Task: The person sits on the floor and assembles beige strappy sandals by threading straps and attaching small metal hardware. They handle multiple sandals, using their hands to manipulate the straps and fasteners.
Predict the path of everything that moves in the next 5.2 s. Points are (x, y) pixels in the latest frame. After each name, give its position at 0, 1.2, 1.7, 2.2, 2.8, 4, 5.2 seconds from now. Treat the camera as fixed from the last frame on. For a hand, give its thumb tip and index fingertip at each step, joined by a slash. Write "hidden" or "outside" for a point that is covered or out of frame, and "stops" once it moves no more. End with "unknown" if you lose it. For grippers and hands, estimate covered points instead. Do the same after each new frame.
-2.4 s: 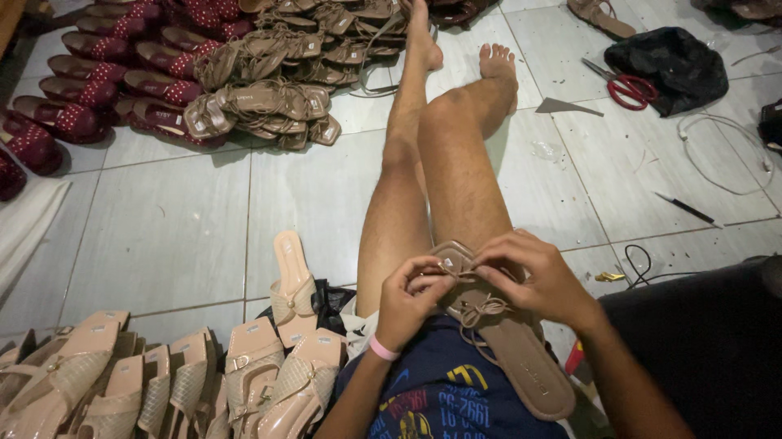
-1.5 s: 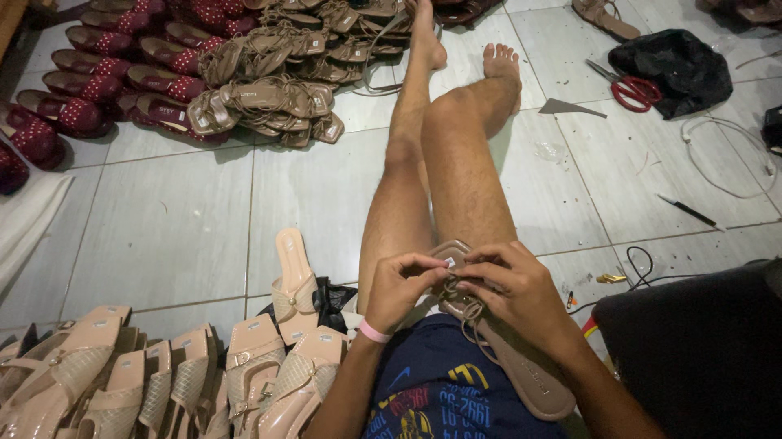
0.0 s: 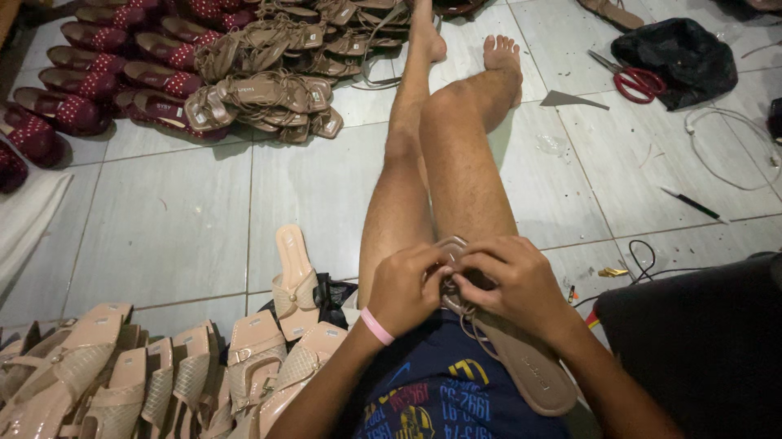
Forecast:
left hand: (442, 269)/(448, 260) (448, 272)/(451, 260) (442, 275)/(448, 251) (439, 270)/(442, 259) (463, 277)/(459, 257) (458, 274)/(458, 254) (444, 287)/(442, 249)
right hand: (459, 283)/(461, 264) (490, 284)/(483, 258) (486, 282)/(476, 263) (485, 280)/(476, 264) (493, 288)/(477, 274) (490, 276)/(486, 261) (498, 254)/(492, 247)

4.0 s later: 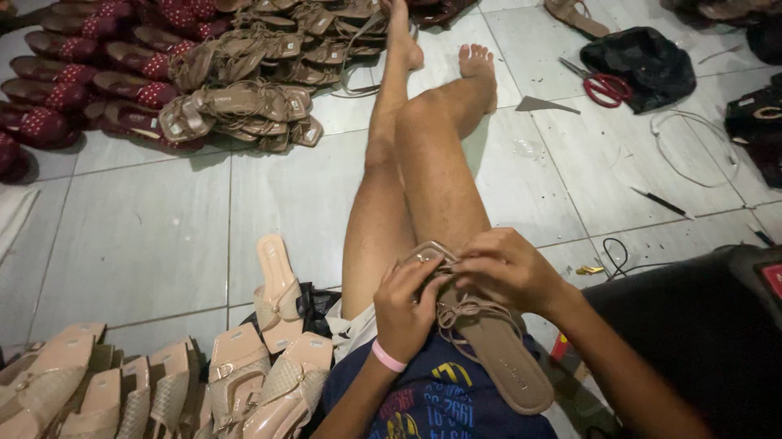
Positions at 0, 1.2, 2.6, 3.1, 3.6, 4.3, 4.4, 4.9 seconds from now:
brown strappy sandal: (486, 332) (482, 329) (455, 247) (434, 193) (441, 171) (450, 140) stops
black plastic bag: (641, 67) (641, 67) (641, 67) (641, 67) (641, 67) (637, 152) (626, 169) (595, 211)
left hand: (439, 280)/(439, 260) (426, 292)/(423, 255) (425, 229)/(436, 211) (417, 196)/(426, 186) (398, 52)/(407, 52) (375, 40)/(395, 57) (375, 36)/(395, 57) (368, 29)/(382, 59)
right hand: (470, 280)/(466, 265) (478, 258)/(471, 251) (483, 251)/(486, 238) (526, 215)/(531, 208) (620, 109)/(650, 91) (551, 183)/(575, 173) (537, 197)/(561, 188) (520, 209)/(533, 212)

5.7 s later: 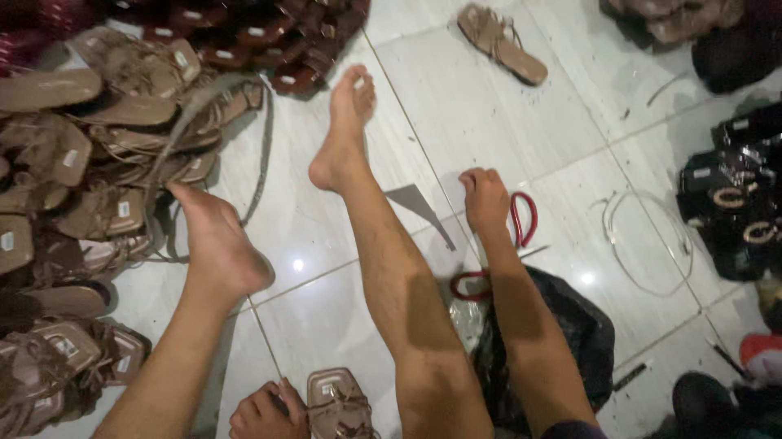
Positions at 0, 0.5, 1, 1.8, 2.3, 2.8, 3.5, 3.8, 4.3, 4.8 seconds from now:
left hand: (177, 180)/(220, 170) (290, 370)/(278, 374) (325, 423)/(323, 411) (358, 408)/(357, 395) (346, 420)/(350, 413) (340, 421)/(341, 415) (311, 398)/(304, 375) (320, 416)/(311, 387) (339, 416)/(335, 415) (341, 418)/(340, 414)
right hand: (459, 169)/(464, 168) (483, 270)/(482, 264) (383, 415)/(372, 394) (394, 389)/(396, 365) (372, 392)/(372, 372) (352, 393)/(356, 373) (354, 394)/(356, 372) (355, 394)/(357, 373) (355, 392)/(356, 370) (349, 401)/(351, 376)

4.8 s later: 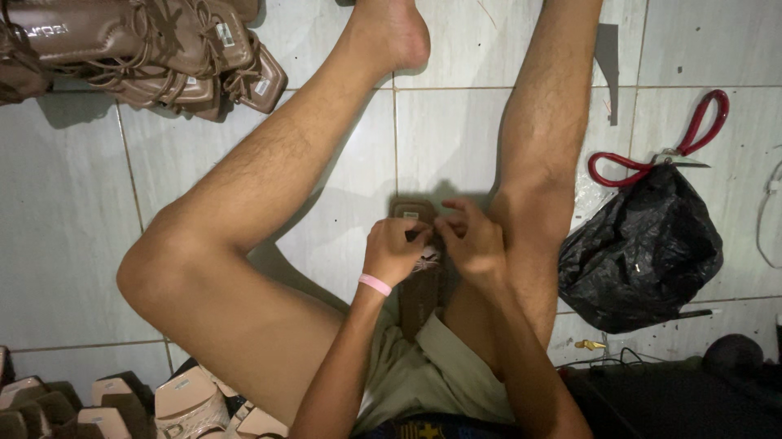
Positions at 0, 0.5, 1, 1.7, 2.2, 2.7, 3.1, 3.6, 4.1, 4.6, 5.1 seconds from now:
brown strappy sandal: (422, 268) (422, 268) (422, 268) (422, 268) (421, 262) (434, 264) stops
left hand: (430, 232)/(425, 230) (430, 234)/(425, 232) (409, 237)/(420, 213) (386, 196)/(379, 188) (420, 233)/(416, 227) (432, 231)/(425, 226) (434, 231)/(428, 226) (434, 228)/(430, 225) (433, 220)/(430, 222) (431, 226)/(433, 222) (437, 233)/(435, 226)
right hand: (440, 222)/(447, 203) (440, 225)/(446, 206) (439, 226)/(444, 208) (441, 221)/(444, 204) (429, 208)/(426, 180) (437, 213)/(428, 186) (440, 213)/(430, 185) (445, 232)/(446, 216) stops

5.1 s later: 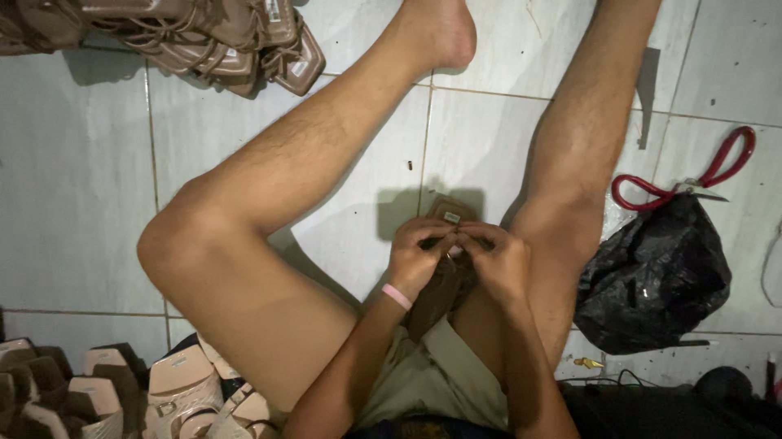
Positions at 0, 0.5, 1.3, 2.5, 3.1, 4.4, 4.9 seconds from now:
brown strappy sandal: (446, 271) (448, 273) (453, 274) (458, 270) (462, 261) (470, 258) (470, 263)
small metal fastener: (409, 165) (409, 165) (409, 165) (409, 165) (409, 165) (474, 231) (474, 234)
left hand: (452, 236)/(451, 229) (457, 245)/(452, 239) (458, 248)/(451, 241) (460, 244)/(458, 236) (464, 237)/(459, 228) (470, 241)/(469, 236) (470, 240)/(468, 235)
right hand: (463, 236)/(466, 226) (470, 238)/(468, 231) (470, 244)/(459, 229) (470, 237)/(467, 228) (416, 176)/(422, 148) (480, 225)/(476, 217) (477, 228)/(474, 223)

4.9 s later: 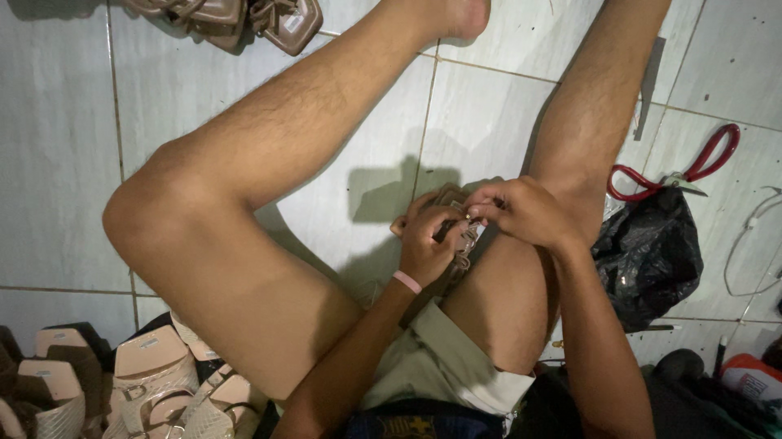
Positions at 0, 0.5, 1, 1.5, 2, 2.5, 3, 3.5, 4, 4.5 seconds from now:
brown strappy sandal: (462, 246) (463, 249) (468, 248) (468, 247) (470, 243) (472, 243) (474, 237) stops
left hand: (463, 223)/(462, 218) (468, 225)/(466, 219) (471, 233)/(467, 226) (473, 230)/(468, 226) (473, 229)/(473, 235) (483, 242)/(476, 235) (481, 234)/(476, 233) (482, 243)/(475, 237) (482, 237)/(478, 233) (482, 236)/(478, 230)
right hand: (472, 212)/(469, 206) (471, 215)/(469, 208) (477, 223)/(476, 214) (484, 225)/(474, 217) (487, 228)/(485, 222) (488, 227)/(478, 216) (489, 227)/(484, 222) stops

